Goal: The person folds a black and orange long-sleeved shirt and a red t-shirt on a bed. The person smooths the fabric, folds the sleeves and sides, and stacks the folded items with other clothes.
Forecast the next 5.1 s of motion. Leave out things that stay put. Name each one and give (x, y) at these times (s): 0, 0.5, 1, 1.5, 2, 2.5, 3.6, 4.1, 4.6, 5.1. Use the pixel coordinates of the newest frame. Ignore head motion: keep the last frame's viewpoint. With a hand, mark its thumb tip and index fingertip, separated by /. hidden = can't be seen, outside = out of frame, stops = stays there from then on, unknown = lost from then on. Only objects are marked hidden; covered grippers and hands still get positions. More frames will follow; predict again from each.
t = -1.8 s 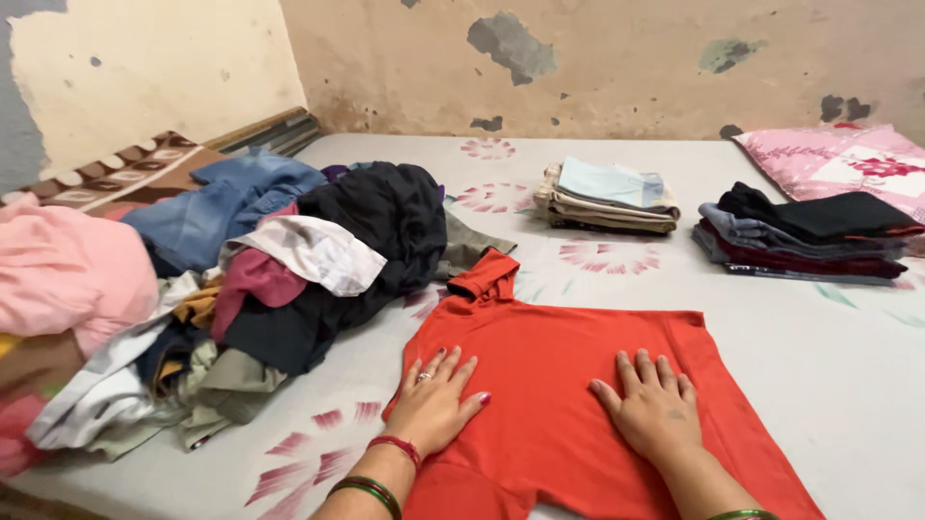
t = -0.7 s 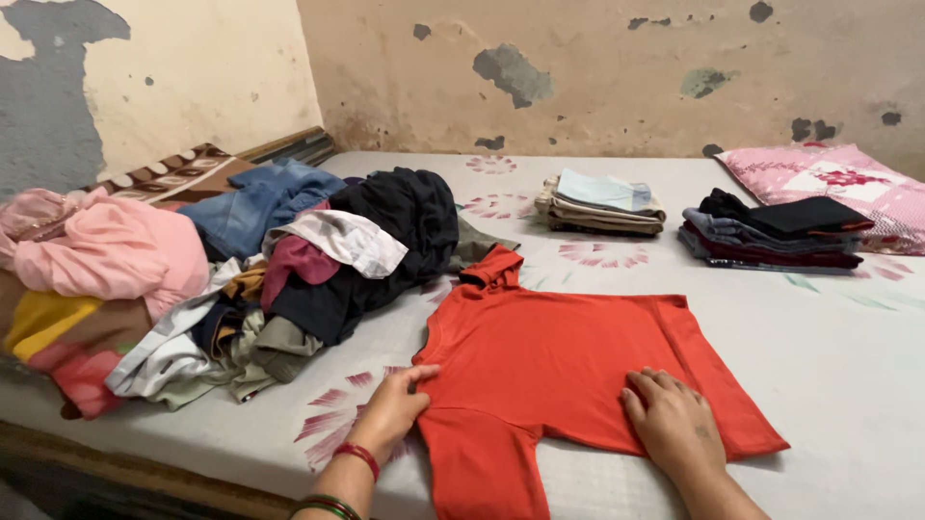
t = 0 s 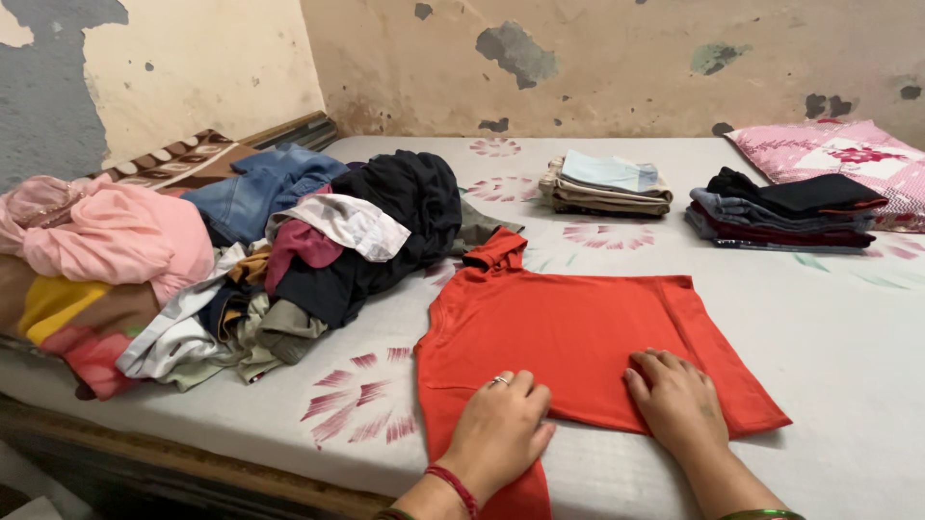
left hand: (550, 427)/(539, 411) (520, 424)/(522, 427) (553, 399)/(545, 397) (577, 419)/(577, 386) (599, 429)/(602, 386) (603, 375)/(591, 341) (614, 341)/(605, 310) (499, 293)/(492, 275) (456, 282)/(440, 284) (499, 266)/(500, 261)
right hand: (629, 372)/(638, 357) (630, 373)/(637, 358) (721, 365)/(724, 357) (712, 375)/(751, 393) (741, 372)/(763, 389) (700, 328)/(722, 342) (666, 274)/(676, 269) (625, 284)/(643, 269) (628, 283)/(630, 284) (657, 272)/(650, 270)

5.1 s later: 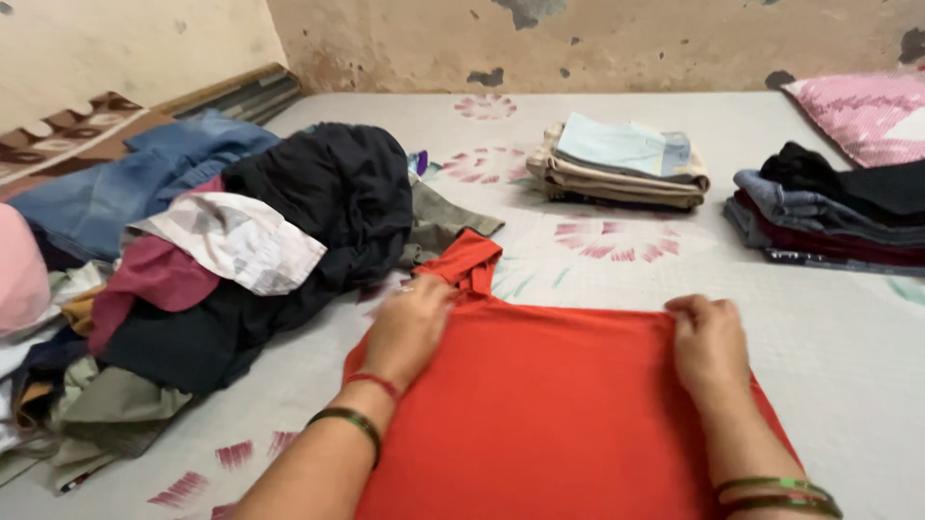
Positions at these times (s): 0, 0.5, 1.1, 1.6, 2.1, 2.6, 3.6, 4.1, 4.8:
red long-sleeved shirt: (538, 416) (549, 409) (533, 407) (543, 423) (545, 446) (545, 446) (545, 446) (535, 492) outside
left hand: (448, 305)/(450, 297) (502, 302)/(495, 294) (603, 361)/(605, 324) (519, 366)/(501, 316) (549, 480)/(521, 402) (366, 518)/(337, 444) outside outside outside
right hand: (680, 311)/(671, 305) (714, 304)/(706, 297) (656, 322)/(654, 320) (675, 310)/(683, 302) (642, 475)/(720, 416) (682, 519)/(705, 486) outside outside outside

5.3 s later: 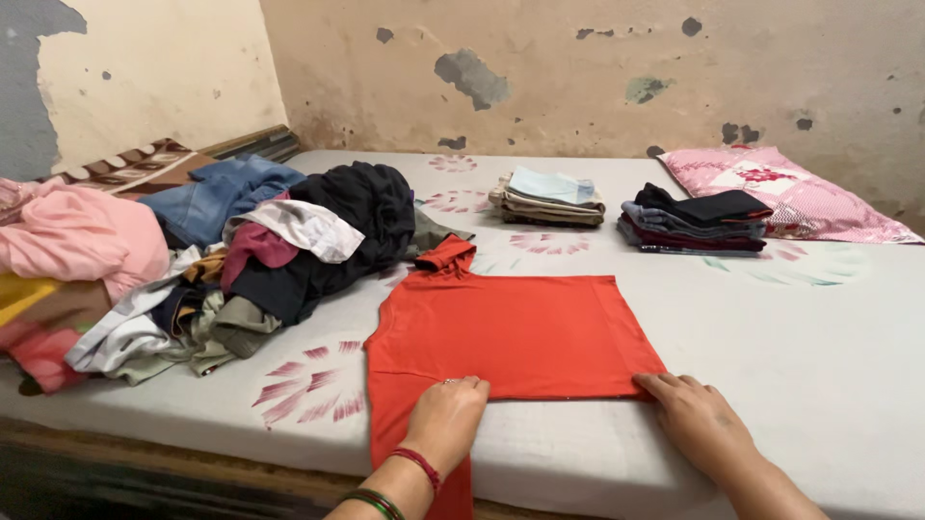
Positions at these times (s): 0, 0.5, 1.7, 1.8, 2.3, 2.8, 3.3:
red long-sleeved shirt: (506, 335) (515, 312) (515, 309) (516, 309) (515, 309) (506, 302) (491, 314)
left hand: (466, 403)/(474, 399) (478, 354)/(478, 353) (496, 323)/(496, 309) (524, 332)/(531, 324) (567, 378)/(542, 333) (450, 354)/(447, 357) (453, 393)/(452, 401)
right hand: (664, 407)/(641, 373) (656, 358)/(648, 358) (637, 325)/(640, 302) (641, 320)/(639, 299) (587, 357)/(626, 324) (480, 413)/(497, 397) (484, 351)/(484, 362)

